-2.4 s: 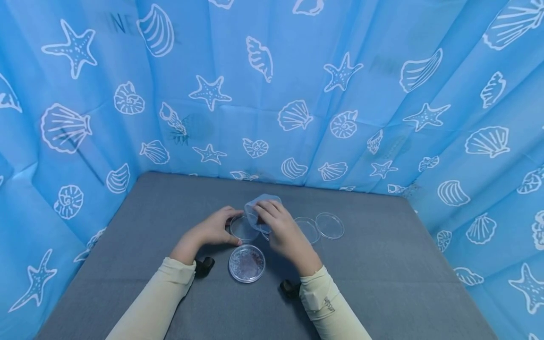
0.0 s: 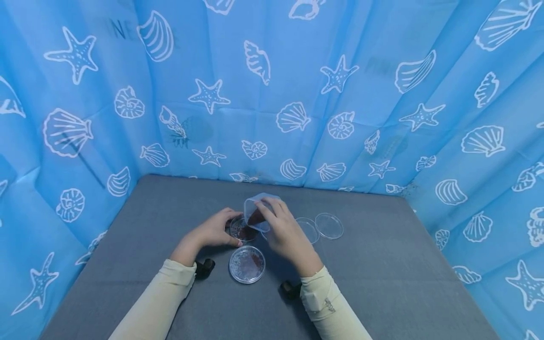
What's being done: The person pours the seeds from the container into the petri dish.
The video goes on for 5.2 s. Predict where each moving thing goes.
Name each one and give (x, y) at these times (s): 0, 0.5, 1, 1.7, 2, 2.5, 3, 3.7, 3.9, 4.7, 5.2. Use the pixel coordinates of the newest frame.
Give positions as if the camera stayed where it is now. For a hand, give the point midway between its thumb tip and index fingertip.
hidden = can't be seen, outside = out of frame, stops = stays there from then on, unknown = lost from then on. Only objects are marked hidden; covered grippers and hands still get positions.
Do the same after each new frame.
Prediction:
clear plastic seed container: (261, 212) (283, 216) (338, 227) (369, 240) stops
right hand: (270, 214) (295, 215) (350, 226) (380, 239) (382, 241) (372, 229) (320, 223) (287, 228) stops

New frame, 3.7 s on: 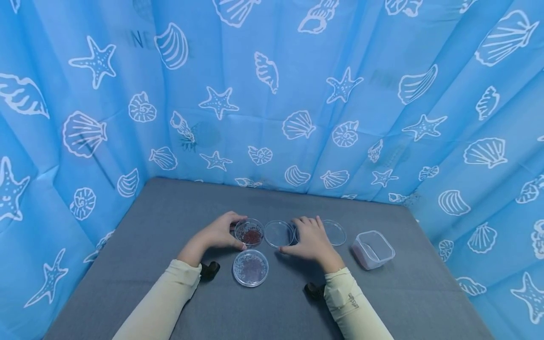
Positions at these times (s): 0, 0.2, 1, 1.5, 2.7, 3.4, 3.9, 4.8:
clear petri dish lid: (279, 233) (280, 233) (279, 233) (282, 234) (292, 227) (303, 226) (290, 232) (267, 233)
right hand: (290, 233) (289, 234) (288, 234) (289, 231) (299, 225) (296, 225) (288, 233) (268, 237)

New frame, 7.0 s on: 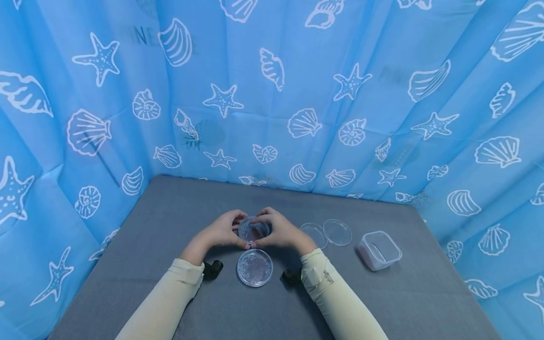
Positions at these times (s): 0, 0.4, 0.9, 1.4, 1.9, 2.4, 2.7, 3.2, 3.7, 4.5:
left hand: (254, 231) (254, 232) (254, 231) (254, 231) (255, 232) (254, 228) (259, 223) (284, 223) (311, 231) (322, 234)
right hand: (256, 234) (255, 235) (256, 235) (269, 234) (304, 238) (372, 238) (393, 242) (396, 248) (395, 246) (395, 244)

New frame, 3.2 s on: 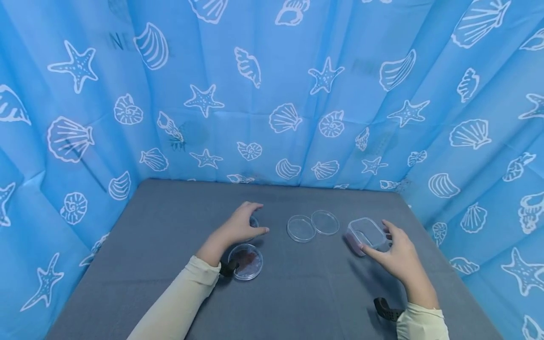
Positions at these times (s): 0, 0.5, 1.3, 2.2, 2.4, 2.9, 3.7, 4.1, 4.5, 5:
clear plastic seed container: (366, 237) (364, 237) (363, 236) (364, 236) (363, 236) (359, 227) (327, 215) (320, 215) (317, 214) (315, 213)
left hand: (271, 217) (297, 223) (308, 225) (306, 228) (306, 229) unknown
right hand: (378, 233) (377, 231) (378, 229) (376, 233) (374, 235) (367, 226) (336, 215) (329, 217) (325, 217) (323, 217)

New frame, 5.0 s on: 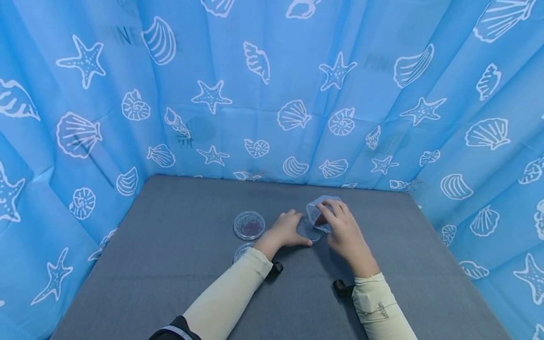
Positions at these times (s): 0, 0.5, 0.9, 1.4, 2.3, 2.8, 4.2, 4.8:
clear plastic seed container: (323, 213) (322, 213) (322, 214) (321, 213) (320, 213) (325, 214) (374, 221) (375, 221)
right hand: (331, 217) (330, 217) (329, 217) (328, 218) (327, 218) (334, 217) (387, 220) (378, 215)

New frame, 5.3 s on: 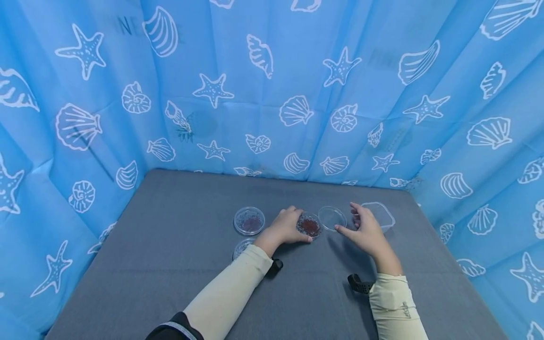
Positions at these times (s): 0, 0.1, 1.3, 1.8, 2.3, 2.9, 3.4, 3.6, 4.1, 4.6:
clear petri dish lid: (332, 218) (332, 218) (333, 219) (337, 217) (344, 208) (346, 208) (333, 217) (327, 222) (322, 226) (319, 226)
right hand: (349, 214) (346, 217) (341, 218) (345, 211) (352, 198) (343, 203) (330, 216) (325, 222) (320, 229) (322, 231)

